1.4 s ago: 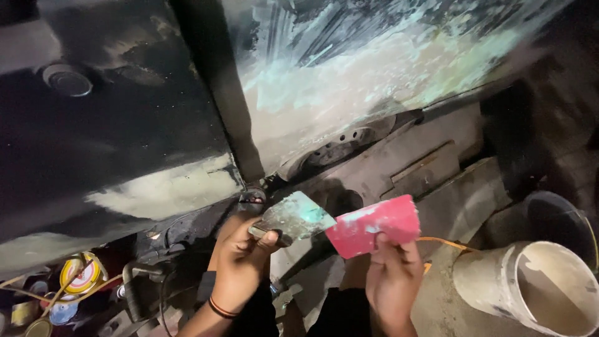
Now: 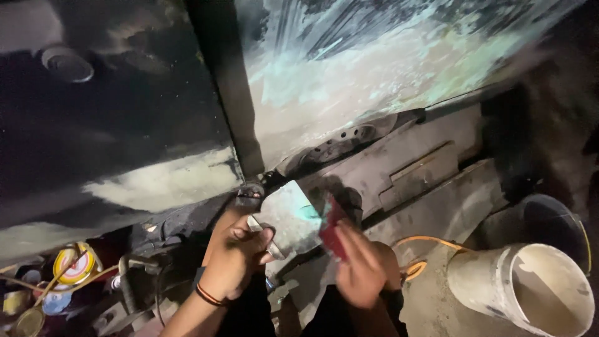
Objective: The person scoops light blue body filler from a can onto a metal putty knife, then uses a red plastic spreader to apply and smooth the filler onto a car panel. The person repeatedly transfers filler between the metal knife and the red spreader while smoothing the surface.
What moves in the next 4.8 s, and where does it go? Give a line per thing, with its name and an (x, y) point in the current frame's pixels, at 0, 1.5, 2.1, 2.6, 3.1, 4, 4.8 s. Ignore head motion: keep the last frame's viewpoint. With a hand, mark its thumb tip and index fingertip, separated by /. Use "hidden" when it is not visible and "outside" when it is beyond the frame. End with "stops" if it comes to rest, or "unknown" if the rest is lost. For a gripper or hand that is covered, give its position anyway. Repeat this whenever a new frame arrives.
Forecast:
metal putty knife: (288, 221) (293, 230) (279, 235) (281, 239) (274, 239) (267, 241) (268, 238)
red plastic spreader: (332, 227) (361, 215) (314, 55) (373, 34) (336, 53) (314, 102) (325, 58)
left hand: (273, 231)/(270, 232) (274, 235)/(272, 237) (262, 237)/(263, 232) (263, 243)/(260, 223) (260, 242)/(248, 249) (249, 249)/(257, 246) (249, 246)/(258, 241)
right hand: (346, 251)/(340, 232) (374, 212)/(375, 205) (323, 80)/(326, 52) (369, 62)/(374, 43) (339, 84)/(339, 59) (327, 118)/(321, 93) (331, 87)/(329, 63)

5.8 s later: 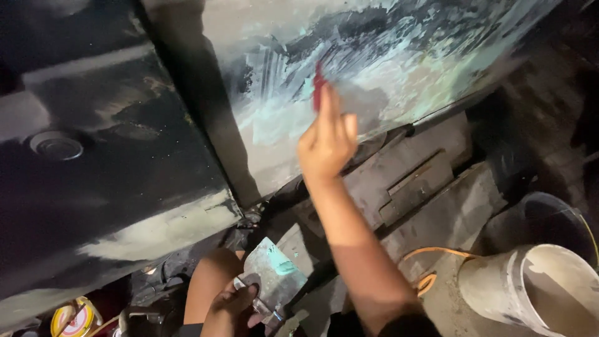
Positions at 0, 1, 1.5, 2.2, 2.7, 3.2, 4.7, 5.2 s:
metal putty knife: (272, 273) (268, 273) (261, 276) (255, 274) (251, 276) (252, 276) (277, 277) (263, 276)
red plastic spreader: (319, 85) (325, 85) (318, 103) (287, 162) (259, 145) (275, 157) (338, 282) (331, 285)
left hand: (253, 283)/(256, 284) (248, 285)/(254, 272) (245, 288)/(236, 298) (250, 283)/(249, 275) (233, 294)/(236, 284) (233, 289)/(240, 278) (258, 297)/(262, 295) (243, 294)/(241, 294)
right hand: (326, 114)/(323, 89) (331, 118)/(331, 93) (319, 119)/(309, 104) (305, 160)/(296, 139) (282, 163)/(271, 139) (283, 166)/(268, 153) (333, 294)/(339, 283) (341, 300)/(341, 292)

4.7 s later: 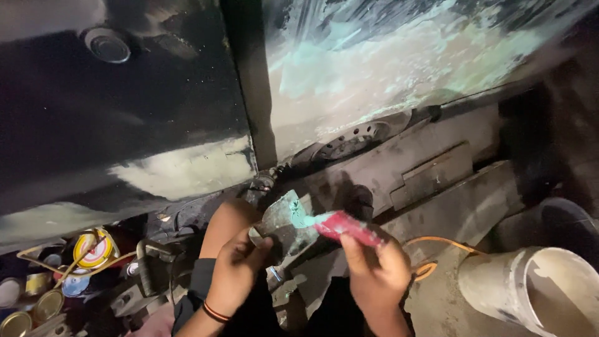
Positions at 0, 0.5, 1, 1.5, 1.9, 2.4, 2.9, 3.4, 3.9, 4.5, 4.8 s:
metal putty knife: (288, 225) (276, 220) (273, 216) (279, 219) (296, 233) (277, 227) (260, 227) (251, 223) (252, 226) stops
red plastic spreader: (348, 229) (340, 237) (341, 225) (327, 223) (350, 208) (328, 101) (332, 96) (301, 85) (312, 74) (303, 84) (333, 102)
left hand: (269, 239)/(273, 239) (256, 233)/(255, 233) (256, 235)/(260, 226) (266, 240)/(264, 225) (279, 245)/(278, 238) (257, 238)/(261, 228) (242, 237)/(244, 234) (233, 233)/(236, 233) (232, 240)/(237, 237) (236, 234)/(243, 223) (237, 237)/(244, 228)
right hand: (342, 239)/(349, 231) (348, 252)/(348, 244) (351, 225)/(352, 211) (338, 224)/(339, 212) (360, 209)/(361, 196) (336, 116)/(334, 103) (324, 88)/(325, 74) (306, 98)/(301, 81) (300, 93)/(294, 80) (295, 94)/(291, 85) (325, 109)/(326, 95)

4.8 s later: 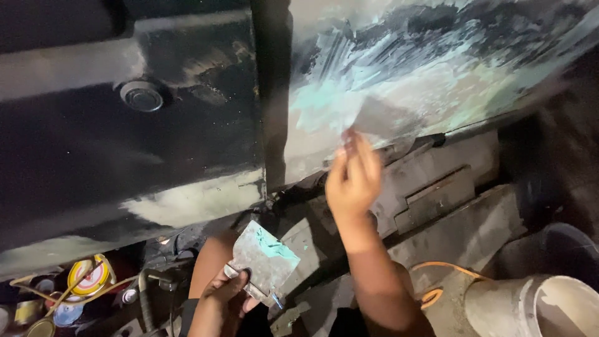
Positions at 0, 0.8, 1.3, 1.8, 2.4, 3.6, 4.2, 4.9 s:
metal putty knife: (263, 259) (264, 259) (264, 259) (265, 260) (267, 259) (331, 263) (326, 256) (298, 260)
red plastic spreader: (348, 142) (321, 108) (363, 109) (324, 108) (327, 104) (359, 253) (355, 256) (347, 291)
left hand: (245, 273)/(250, 261) (246, 271)/(251, 261) (245, 273)/(250, 266) (245, 272)/(248, 262) (247, 272)/(253, 258) (295, 293)/(315, 274) (291, 286)/(317, 268) (284, 278)/(281, 276)
right hand: (341, 149)/(342, 136) (314, 125)/(303, 110) (353, 119)/(358, 108) (316, 119)/(308, 105) (321, 117)/(313, 105) (367, 256)/(363, 263) (366, 255)/(367, 251) (363, 298)/(354, 286)

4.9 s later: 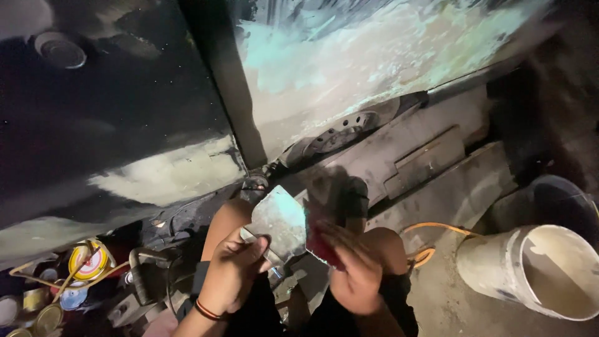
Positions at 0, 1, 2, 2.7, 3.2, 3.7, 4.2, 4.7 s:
metal putty knife: (278, 223) (290, 227) (295, 227) (280, 222) (278, 222) (289, 229) (283, 237) (268, 231)
red plastic spreader: (322, 245) (335, 223) (326, 219) (320, 241) (356, 227) (336, 224) (324, 218) (330, 189)
left hand: (264, 241)/(262, 239) (274, 246)/(274, 233) (284, 243)/(291, 226) (266, 242)/(264, 241) (262, 241)/(266, 234) (274, 254)/(272, 240) (276, 250)/(284, 236) (253, 245)/(256, 236)
right hand: (337, 251)/(328, 239) (350, 228)/(349, 217) (339, 225)/(337, 212) (327, 255)/(326, 239) (370, 232)/(373, 218) (350, 230)/(351, 224) (338, 226)/(339, 216) (338, 199)/(343, 190)

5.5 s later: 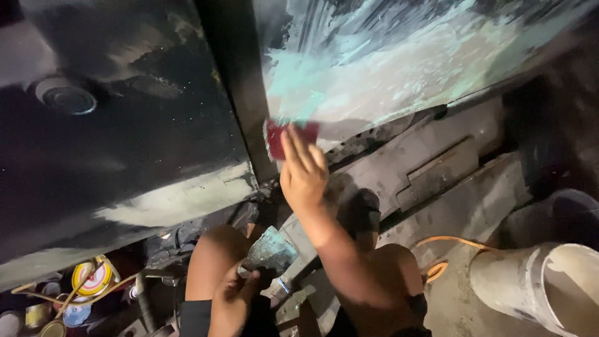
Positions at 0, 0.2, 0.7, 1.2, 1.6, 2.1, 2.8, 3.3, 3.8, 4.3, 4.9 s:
metal putty knife: (269, 255) (271, 253) (264, 254) (268, 253) (269, 256) (258, 257) (262, 256) (268, 255) (264, 253) (278, 251) (285, 260)
red plastic spreader: (290, 138) (324, 137) (302, 114) (308, 121) (359, 123) (325, 134) (325, 121) (318, 110) (321, 181) (327, 263) (331, 237)
left hand: (255, 270)/(258, 262) (256, 270)/(259, 259) (250, 273)/(253, 264) (252, 272)/(254, 261) (254, 273)/(258, 261) (243, 272)/(248, 263) (247, 272)/(252, 265) (253, 271)/(257, 261) (248, 271)/(249, 269) (263, 275)/(266, 271) (263, 282)/(267, 275)
right hand: (293, 148)/(289, 130) (325, 147)/(318, 144) (303, 134)/(305, 127) (307, 133)/(299, 118) (355, 135)/(359, 127) (328, 141)/(332, 144) (329, 128)/(334, 133) (327, 113)/(332, 120) (327, 187)/(328, 181) (331, 276)/(327, 261) (343, 254)/(339, 245)

